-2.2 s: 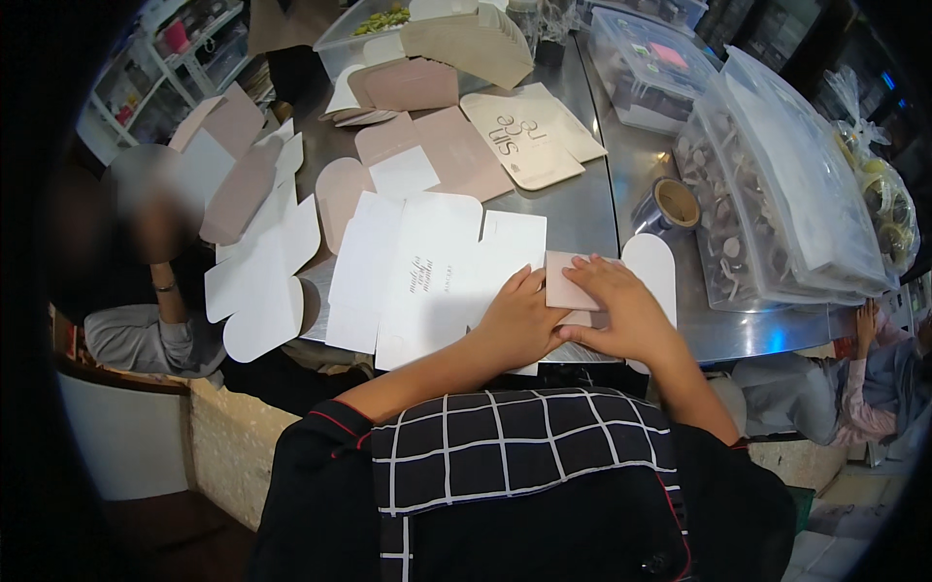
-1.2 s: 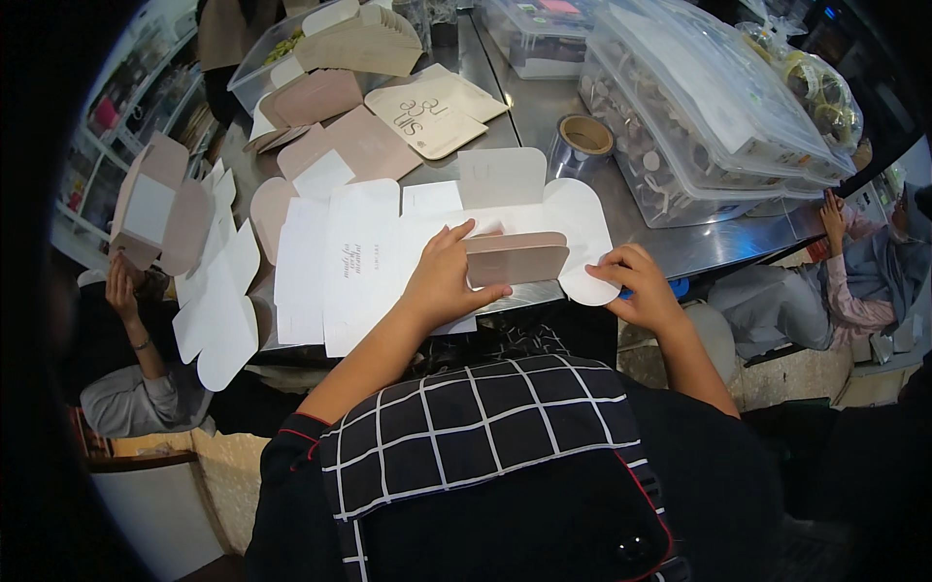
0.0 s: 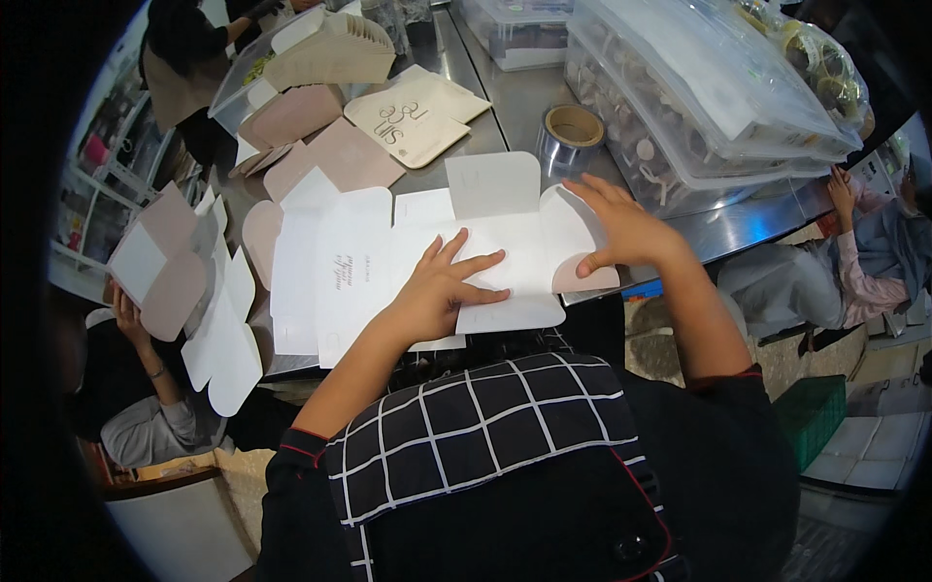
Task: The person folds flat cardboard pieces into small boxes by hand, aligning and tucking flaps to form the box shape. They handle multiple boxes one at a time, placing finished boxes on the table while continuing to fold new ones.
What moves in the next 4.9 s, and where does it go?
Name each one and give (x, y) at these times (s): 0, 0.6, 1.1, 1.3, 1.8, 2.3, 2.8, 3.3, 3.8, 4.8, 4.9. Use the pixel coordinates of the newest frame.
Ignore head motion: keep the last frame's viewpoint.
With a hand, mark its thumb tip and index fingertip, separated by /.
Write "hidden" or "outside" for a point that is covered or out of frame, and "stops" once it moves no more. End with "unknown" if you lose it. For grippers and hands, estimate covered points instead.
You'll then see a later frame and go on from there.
stack of flat white cardboard box blanks: (430, 255) (428, 254) (423, 260) (429, 258) (433, 263) (453, 275) (466, 269) (460, 269) (473, 266) (462, 263) (463, 261)
left hand: (461, 309)/(505, 301) (460, 321)/(508, 301) (484, 318)/(508, 300) (498, 317)/(520, 275) (430, 353)/(436, 280) (449, 357)/(450, 296) (322, 272)/(306, 271) (321, 277)/(291, 268) (322, 284)/(325, 273) (463, 343)/(456, 294) (460, 326)/(450, 289)
right hand: (575, 262)/(570, 189) (569, 211)/(561, 189) (577, 255)/(570, 234) (588, 206)/(580, 181) (523, 334)/(530, 314) (507, 337)/(490, 281) (624, 216)/(649, 201) (598, 242)/(621, 196) (634, 236)/(643, 225) (513, 327)/(496, 296) (508, 314)/(501, 289)

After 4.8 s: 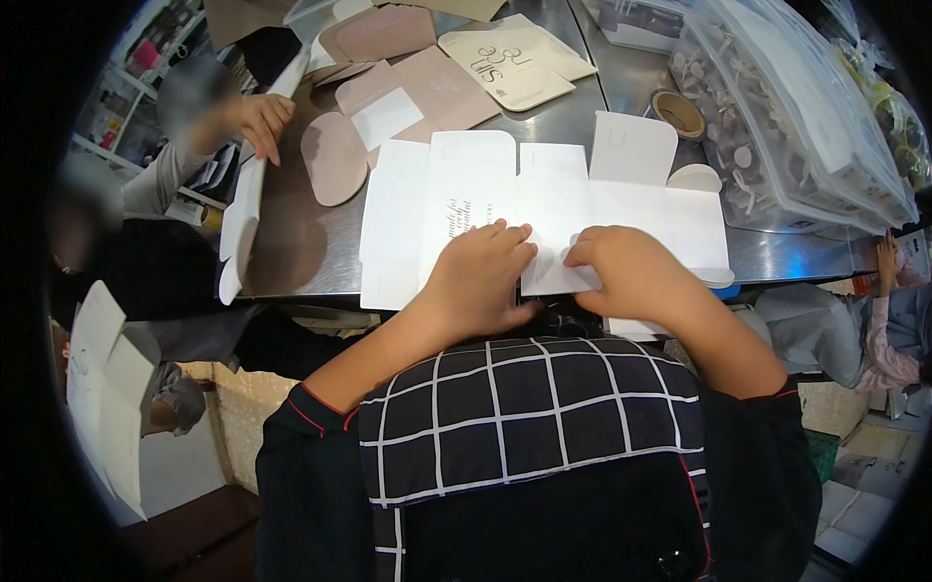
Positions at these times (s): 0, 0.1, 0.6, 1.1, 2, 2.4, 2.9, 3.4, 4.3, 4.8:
left hand: (527, 302)/(533, 249) (529, 284)/(527, 242) (542, 250)/(513, 179) (546, 257)/(509, 183) (558, 265)/(510, 181) (558, 265)/(508, 182) (558, 271)/(514, 180) (433, 351)/(467, 273) (453, 235)/(415, 191) (457, 239)/(419, 202)
right hand: (584, 297)/(574, 260) (583, 282)/(580, 254) (556, 228)/(550, 176) (539, 207)/(527, 137) (553, 194)/(541, 145) (553, 183)/(546, 157) (549, 226)/(544, 197) (547, 297)/(531, 276) (498, 253)/(531, 218) (460, 178)/(488, 127)

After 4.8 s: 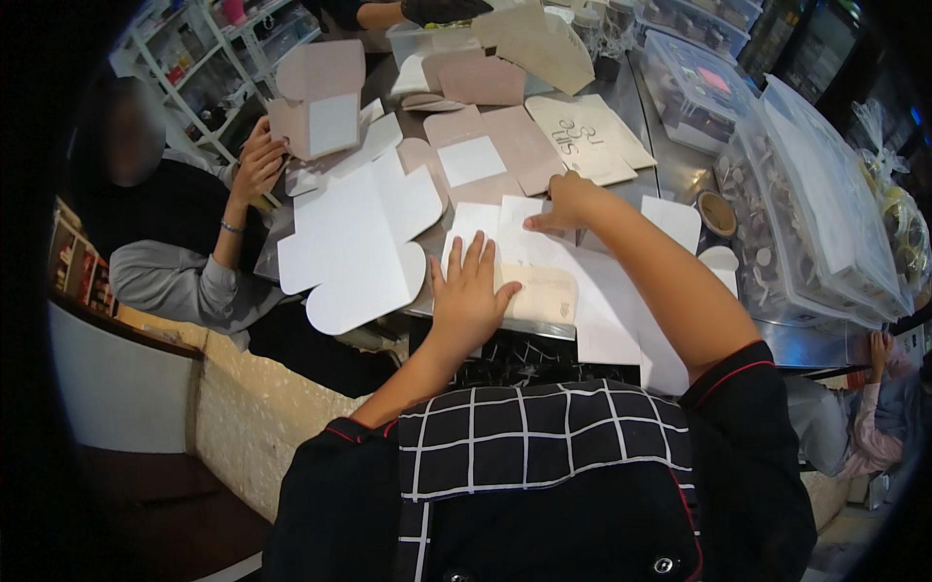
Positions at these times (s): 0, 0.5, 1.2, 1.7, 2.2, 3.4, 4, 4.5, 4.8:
stack of flat white cardboard box blanks: (590, 276) (589, 288) (613, 295) (615, 294) (620, 297) (604, 286) (593, 287) (594, 281) (594, 277)
left hand: (513, 286)/(486, 245) (495, 297)/(486, 253) (490, 285)/(487, 238) (483, 343)/(482, 258) (438, 352)/(445, 327) (505, 325)/(474, 263) (513, 332)/(481, 271) (512, 330)/(475, 272) (516, 320)/(474, 270)
right hand: (525, 234)/(555, 194) (526, 244)/(525, 224) (500, 316)/(510, 253) (506, 340)/(510, 258) (508, 340)/(508, 266) (482, 242)/(501, 221) (491, 250)/(500, 216) (481, 236)/(487, 218) (470, 248)/(482, 244)

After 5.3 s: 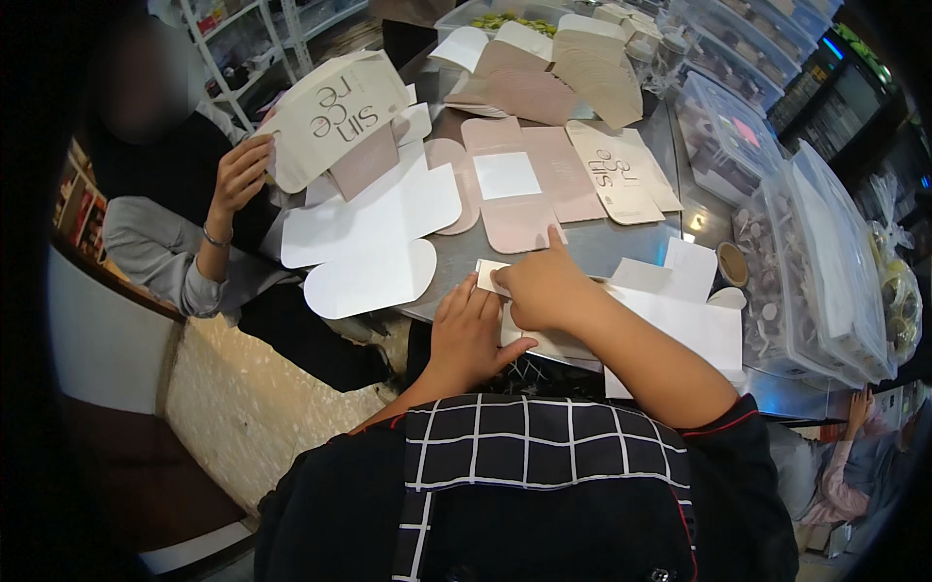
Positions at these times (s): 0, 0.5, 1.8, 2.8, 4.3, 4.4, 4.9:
stack of flat white cardboard box blanks: (619, 313) (636, 315) (681, 197) (644, 203) (635, 203) (632, 202) (644, 197)
left hand: (531, 344)/(499, 291) (504, 358)/(502, 315) (518, 195)/(536, 194) (603, 255)/(590, 232) (604, 234)/(599, 217) (595, 230)/(589, 210) (580, 213)/(577, 212)
right hand: (524, 308)/(512, 286) (636, 371)/(633, 316) (659, 242)/(648, 219) (631, 275)/(635, 247) (641, 263)/(640, 248) (641, 263)/(640, 248) (633, 263)/(635, 250)

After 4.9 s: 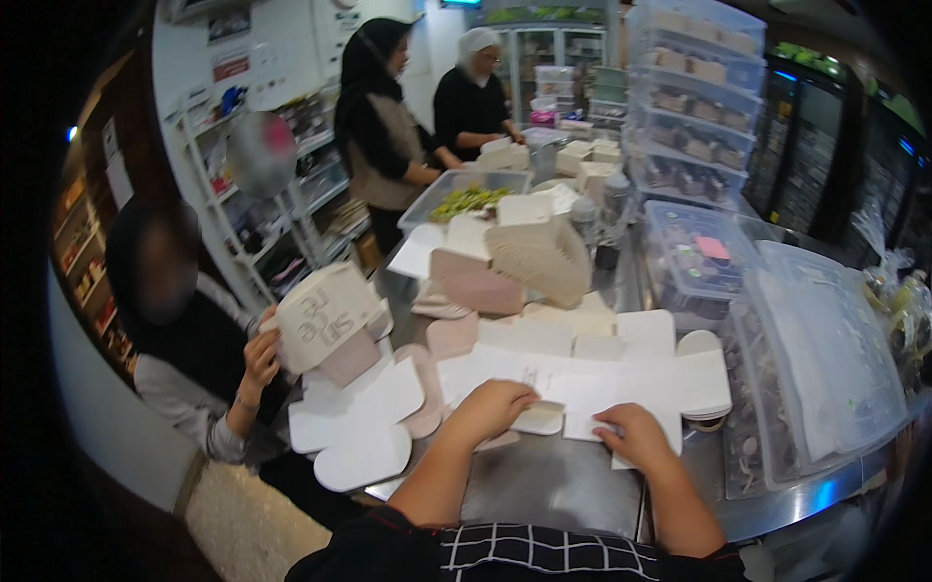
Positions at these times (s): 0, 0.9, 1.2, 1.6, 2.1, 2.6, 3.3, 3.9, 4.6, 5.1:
stack of flat white cardboard box blanks: (585, 381) (635, 370) (636, 372) (675, 381) (639, 449) stops
white and beige folding cardboard box: hidden (580, 381) (580, 382) (589, 375) (598, 345) (645, 348) (572, 419) (557, 412) (553, 413) (551, 391)
left hand: (532, 404)/(532, 400) (505, 408)/(496, 402) (508, 395)/(503, 393) (509, 366)/(521, 364) (577, 383)/(593, 388) (611, 425)/(624, 421) (482, 384)/(460, 372) (506, 456)/(419, 352) (518, 465)/(474, 399) (521, 441)/(499, 387)
right hand: (596, 435)/(599, 421) (587, 450)/(590, 430) (585, 447)/(587, 427) (577, 439)/(585, 407) (596, 427)/(610, 384) (627, 405)/(625, 389) (587, 454)/(554, 444) (580, 462)/(562, 451) (586, 464)/(560, 437) (569, 418)/(571, 402)

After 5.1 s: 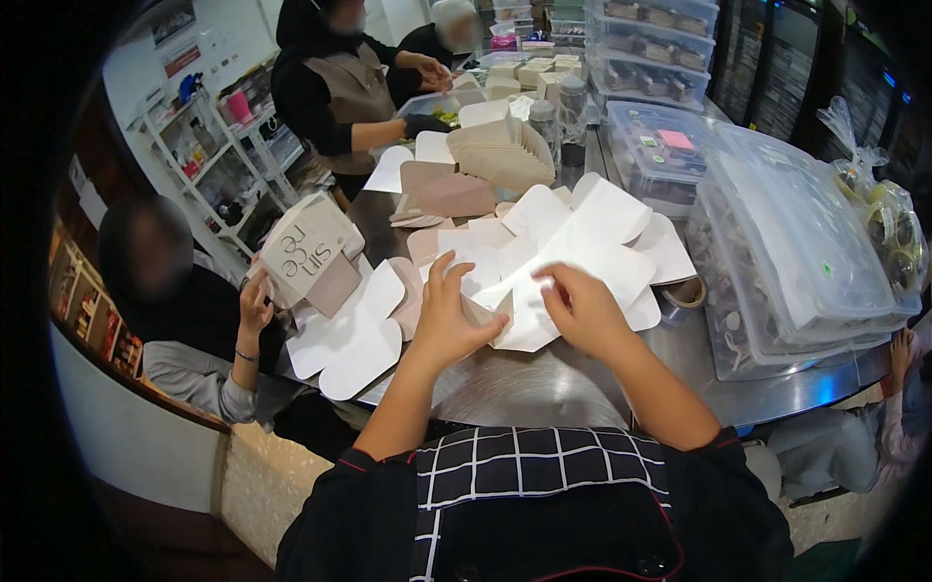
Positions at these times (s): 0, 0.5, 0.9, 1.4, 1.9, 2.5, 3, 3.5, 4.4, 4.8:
left hand: (504, 324)/(476, 273) (513, 343)/(501, 339) (485, 354)/(485, 347) (507, 371)/(509, 351) (513, 367)/(518, 345) (524, 358)/(528, 345) (533, 358)/(537, 338) (401, 512)/(438, 481) (420, 445)/(436, 451) (401, 464)/(423, 435)
right hand: (544, 292)/(545, 278) (542, 340)/(535, 348) (527, 358)/(529, 336) (531, 356)/(533, 345) (535, 353)/(537, 341) (537, 363)/(538, 342) (525, 378)/(549, 344) stops

